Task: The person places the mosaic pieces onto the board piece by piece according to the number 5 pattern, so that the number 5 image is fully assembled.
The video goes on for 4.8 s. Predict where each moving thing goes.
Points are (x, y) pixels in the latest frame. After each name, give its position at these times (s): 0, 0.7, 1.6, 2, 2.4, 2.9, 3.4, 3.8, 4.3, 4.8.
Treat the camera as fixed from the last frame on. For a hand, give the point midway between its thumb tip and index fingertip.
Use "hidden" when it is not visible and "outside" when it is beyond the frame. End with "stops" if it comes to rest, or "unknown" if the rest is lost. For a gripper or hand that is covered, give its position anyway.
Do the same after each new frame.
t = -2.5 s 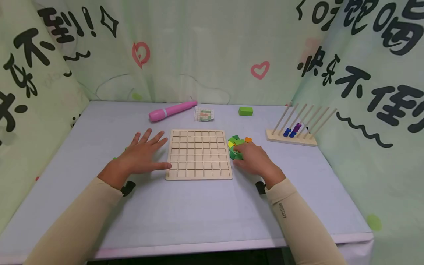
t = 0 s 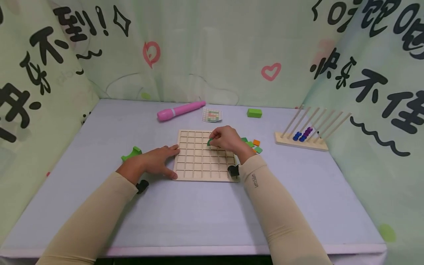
dark green angled mosaic tile: (209, 142) (199, 140) stops
orange square mosaic tile: hidden hidden hidden hidden hidden hidden (247, 150) (248, 150) (242, 146) (227, 144)
right hand: (216, 141) (206, 138) (205, 139) (208, 137) (233, 142) (250, 149) (253, 153) (253, 152) (248, 146) (233, 144)

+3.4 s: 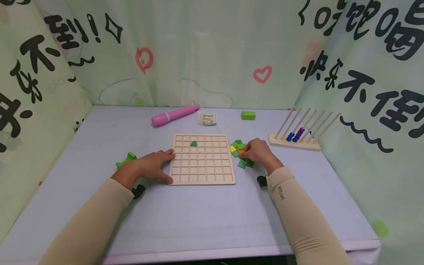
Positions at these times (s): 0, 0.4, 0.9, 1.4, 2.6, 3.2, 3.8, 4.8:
orange square mosaic tile: (242, 152) (242, 151) (237, 147) (221, 146) (193, 149) stops
right hand: (247, 155) (248, 154) (242, 148) (227, 146) (200, 147) (201, 148) (202, 148) (235, 144)

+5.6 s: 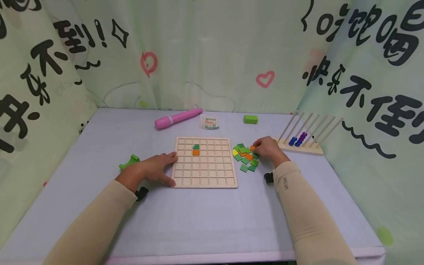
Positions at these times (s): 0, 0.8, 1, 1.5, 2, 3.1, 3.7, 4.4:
orange square mosaic tile: (252, 148) (252, 147) (252, 145) (231, 143) (205, 150) (195, 158) stops
right hand: (258, 148) (258, 148) (257, 145) (237, 142) (211, 149) (203, 157) (204, 155) (229, 152)

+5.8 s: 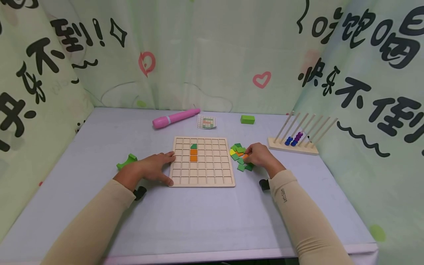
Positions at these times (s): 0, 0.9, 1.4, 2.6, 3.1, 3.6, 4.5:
orange square mosaic tile: (245, 157) (241, 151) (228, 154) (201, 158) stops
right hand: (250, 157) (245, 151) (233, 153) (207, 156) (206, 158) (220, 149) (245, 151)

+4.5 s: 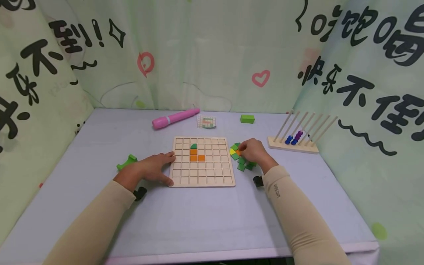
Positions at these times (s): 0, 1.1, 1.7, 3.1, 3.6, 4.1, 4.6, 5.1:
orange square mosaic tile: (239, 153) (240, 154) (227, 149) (209, 158) stops
right hand: (245, 151) (245, 153) (232, 150) (215, 156) (214, 157) (218, 153) (238, 144) (251, 145)

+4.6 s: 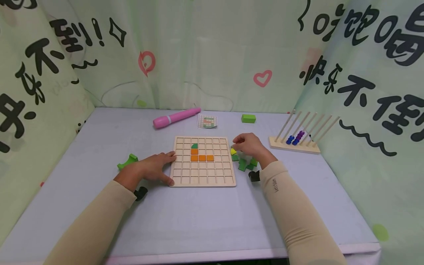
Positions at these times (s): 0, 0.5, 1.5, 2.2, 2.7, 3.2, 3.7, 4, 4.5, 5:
light green square mosaic tile: (246, 146) (246, 146) (245, 145) (224, 144) (205, 144) (202, 145) stops
right hand: (239, 144) (252, 145) (250, 145) (229, 142) (211, 143) (208, 143) (208, 144) (209, 142) (216, 142) (236, 144)

